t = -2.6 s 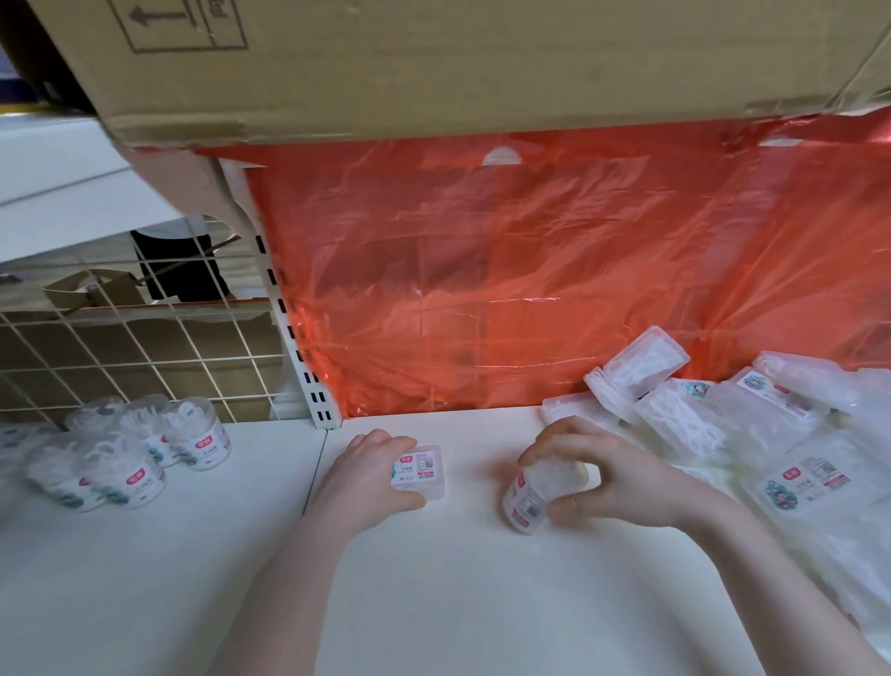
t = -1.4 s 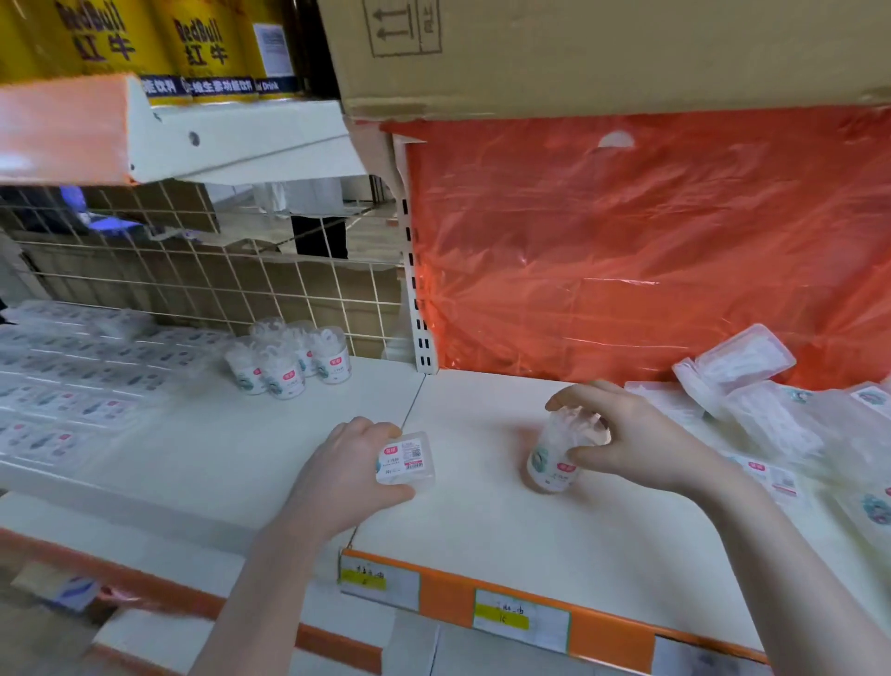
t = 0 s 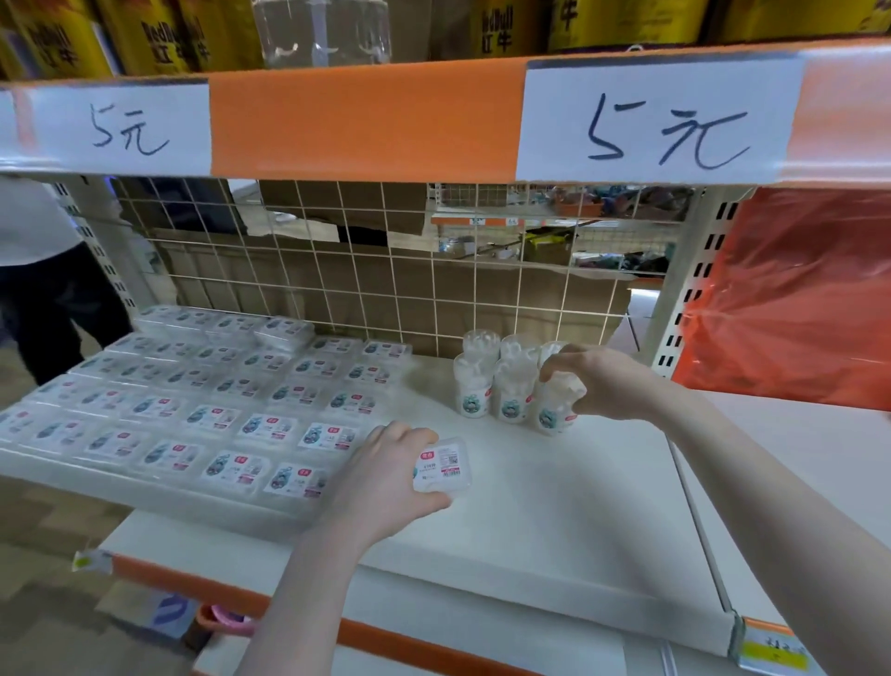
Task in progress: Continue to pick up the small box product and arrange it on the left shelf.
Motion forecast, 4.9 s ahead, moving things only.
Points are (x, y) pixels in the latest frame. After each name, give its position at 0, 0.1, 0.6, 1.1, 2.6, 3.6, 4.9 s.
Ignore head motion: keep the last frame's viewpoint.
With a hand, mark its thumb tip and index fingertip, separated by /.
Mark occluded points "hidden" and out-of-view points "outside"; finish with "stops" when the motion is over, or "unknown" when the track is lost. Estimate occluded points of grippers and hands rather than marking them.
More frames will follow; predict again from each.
small clear floss-pick box: (434, 466) (435, 465) (434, 453) (417, 452) (324, 334) (332, 336) (332, 336)
left hand: (454, 486)/(441, 424) (453, 485)/(441, 425) (453, 468)/(441, 406) (439, 466)/(427, 404) (320, 351)/(338, 311) (323, 338)/(331, 315) (623, 539)/(600, 470)
right hand: (579, 401)/(538, 378) (575, 399)/(535, 377) (560, 405)/(534, 365) (571, 423)/(552, 379) (381, 393)/(384, 378) (408, 396)/(415, 378) outside

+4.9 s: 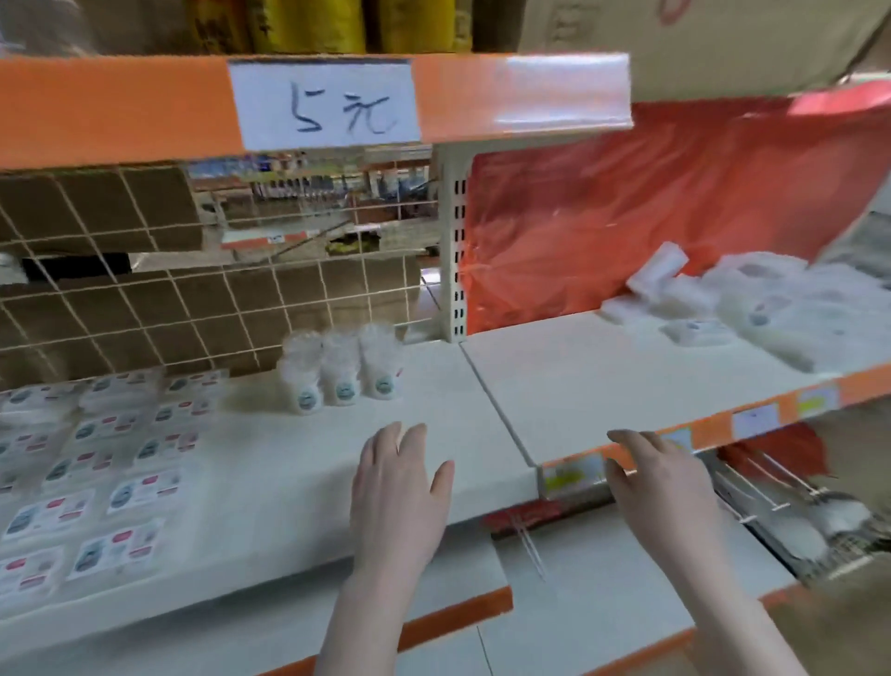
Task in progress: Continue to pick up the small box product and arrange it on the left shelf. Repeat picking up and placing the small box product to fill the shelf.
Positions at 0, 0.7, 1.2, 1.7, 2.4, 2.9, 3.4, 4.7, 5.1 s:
small clear floss-pick box: (696, 332) (696, 332) (696, 332) (700, 335) (695, 347) (684, 350) (641, 363) (201, 571) (35, 546)
small clear floss-pick box: hidden (767, 312) (767, 312) (767, 312) (766, 314) (765, 314) (753, 310) (386, 457) (245, 435)
left hand: (449, 442)/(423, 401) (680, 350)/(652, 322) (718, 318)/(689, 296) (735, 328)/(702, 298) (728, 339)/(700, 320) (711, 343)/(691, 321) (678, 363)/(654, 325) (221, 588)/(193, 515) (39, 555)/(17, 484)
right hand: (612, 473)/(614, 442) (798, 391)/(804, 367) (826, 335)/(831, 312) (813, 326)/(788, 294) (781, 314)/(751, 289) (787, 311)/(759, 295) (775, 314)/(750, 291) (395, 478)/(368, 418) (248, 453)/(240, 405)

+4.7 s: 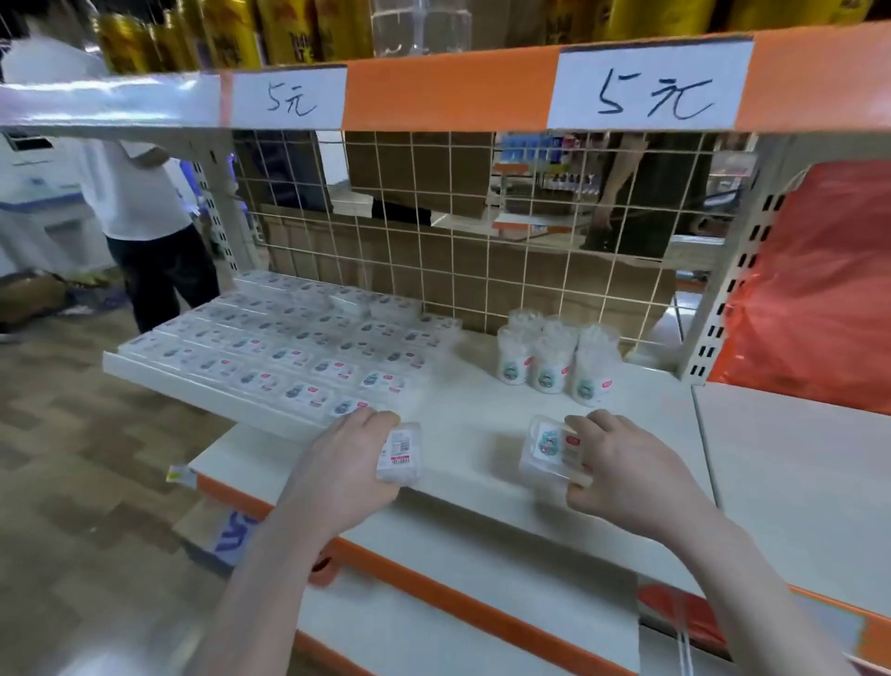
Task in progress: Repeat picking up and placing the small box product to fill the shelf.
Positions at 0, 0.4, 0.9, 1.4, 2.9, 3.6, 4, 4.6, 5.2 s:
small clear floss-pick box: (391, 453) (319, 379) (291, 356) (287, 350) (245, 341) (213, 331) (191, 307) (219, 288) (229, 286)
small clear floss-pick box: (557, 452) (455, 375) (441, 320) (441, 316) (429, 312) stops
left hand: (398, 471)/(402, 411) (322, 387)/(328, 340) (289, 366)/(305, 325) (286, 357)/(302, 316) (244, 350)/(260, 310) (213, 340)/(231, 303) (191, 316)/(209, 285) (214, 301)/(239, 276) (228, 296)/(251, 271)
right hand: (557, 473)/(556, 407) (451, 387)/(459, 349) (432, 334)/(443, 317) (434, 324)/(441, 308) (407, 318)/(417, 296) (346, 328)/(356, 316) (310, 317)/(321, 307) (278, 321)/(295, 316) (282, 322)/(297, 315)

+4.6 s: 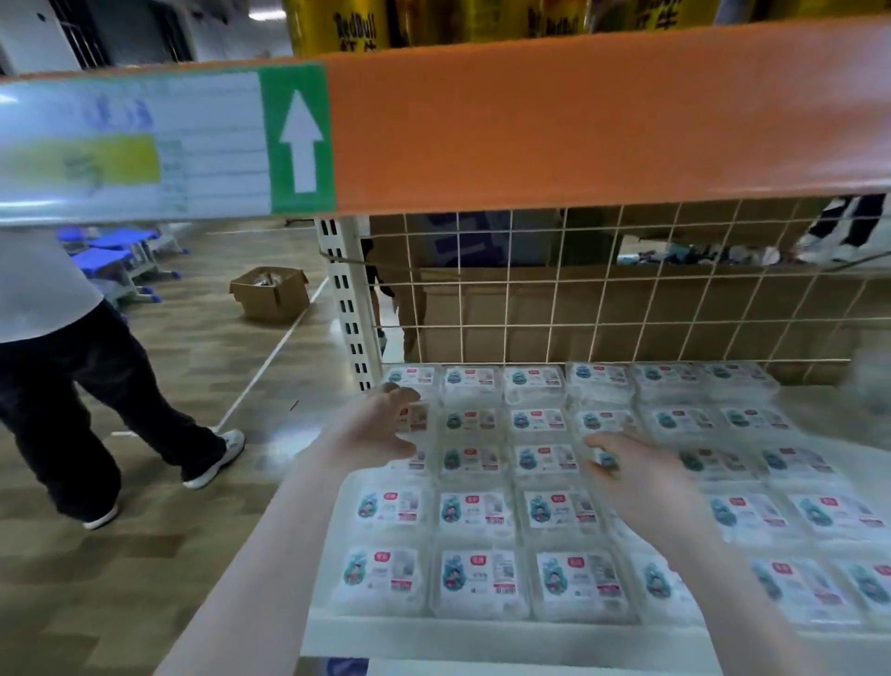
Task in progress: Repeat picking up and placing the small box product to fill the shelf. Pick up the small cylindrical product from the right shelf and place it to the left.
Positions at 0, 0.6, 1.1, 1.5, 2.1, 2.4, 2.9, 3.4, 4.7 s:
left hand: (411, 443)/(421, 389) (409, 424)/(420, 374) (417, 422)/(423, 376) (424, 428)/(427, 384) (592, 472)/(578, 425) outside outside outside outside
right hand: (583, 456)/(583, 436) (586, 454)/(584, 433) (591, 461)/(589, 440) (622, 471)/(621, 446) outside outside outside outside outside

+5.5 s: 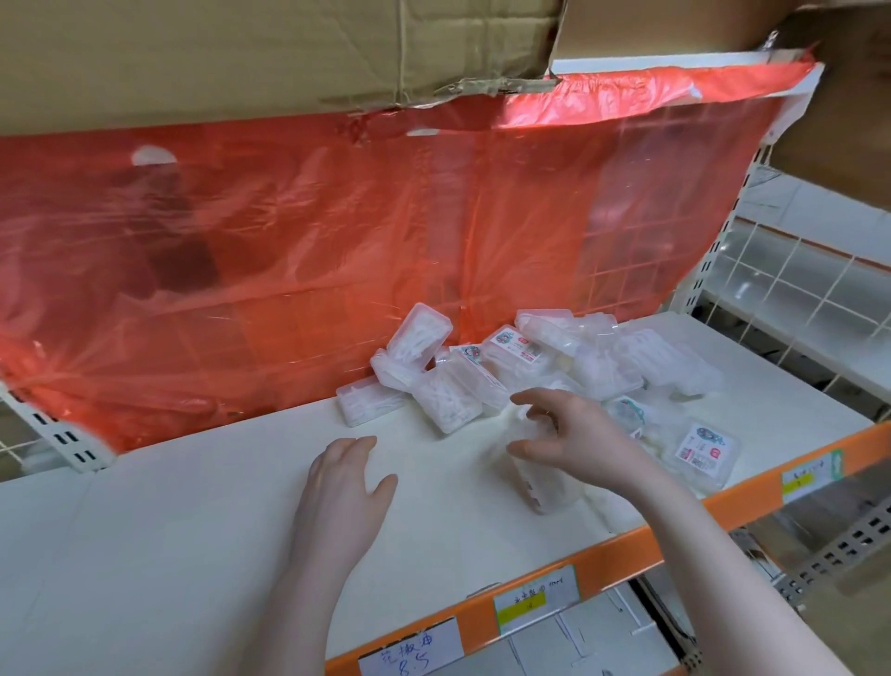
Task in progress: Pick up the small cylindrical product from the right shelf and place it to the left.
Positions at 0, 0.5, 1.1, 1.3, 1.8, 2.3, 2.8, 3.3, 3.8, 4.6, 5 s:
clear cylindrical floss-pick tub: (539, 467) (565, 480) (568, 476) (573, 472) (571, 471) (573, 474) (579, 476) (567, 456) (393, 545) outside outside
small clear floss-pick boxes: (459, 390) (459, 390) (478, 384) (483, 381) (474, 414) (479, 426) (489, 436) (443, 419) (226, 540) outside outside
left hand: (387, 463)/(369, 424) (403, 448)/(388, 408) (496, 396)/(468, 342) (503, 393)/(475, 339) (486, 437)/(456, 375) (489, 433)/(470, 398) (501, 448)/(505, 403) (456, 434)/(450, 379) (238, 578)/(217, 487) outside outside
right hand: (505, 440)/(505, 390) (575, 477)/(526, 429) (538, 466)/(535, 407) (542, 463)/(538, 403) (549, 463)/(546, 402) (550, 463)/(547, 404) (558, 465)/(552, 407) (566, 451)/(537, 403) (409, 522)/(368, 469) outside outside

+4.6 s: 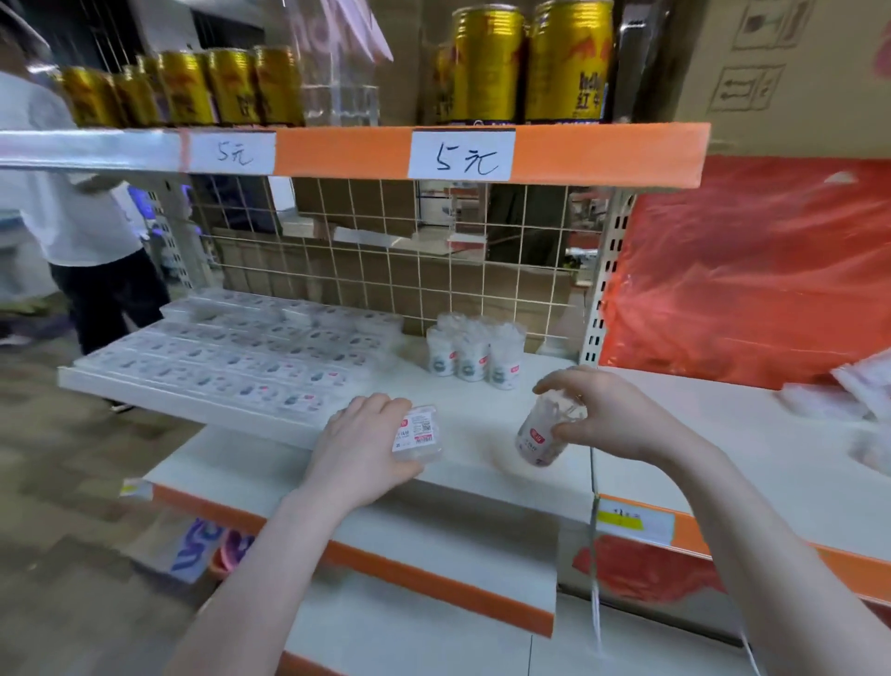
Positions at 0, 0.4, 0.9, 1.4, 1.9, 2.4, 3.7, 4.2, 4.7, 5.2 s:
clear cylindrical floss-pick tub: (548, 428) (493, 391) (445, 383) (444, 385) (433, 376) stops
small clear floss-pick boxes: (412, 432) (390, 385) (373, 356) (369, 351) (355, 350) (354, 352) (288, 357) (245, 356) (210, 337) (210, 314)
left hand: (430, 450)/(418, 391) (402, 397)/(396, 349) (381, 368)/(381, 326) (372, 363)/(379, 326) (358, 360)/(369, 322) (355, 363)/(367, 326) (292, 368)/(307, 328) (251, 367)/(262, 328) (216, 347)/(224, 314) (210, 324)/(224, 297)
right hand: (558, 428)/(533, 388) (498, 386)/(474, 358) (456, 369)/(422, 358) (421, 371)/(438, 348) (423, 360)/(416, 337) (415, 359)/(429, 334) (405, 364)/(409, 351) (350, 370)/(353, 363) (294, 333)/(301, 333) (266, 328)/(275, 325)

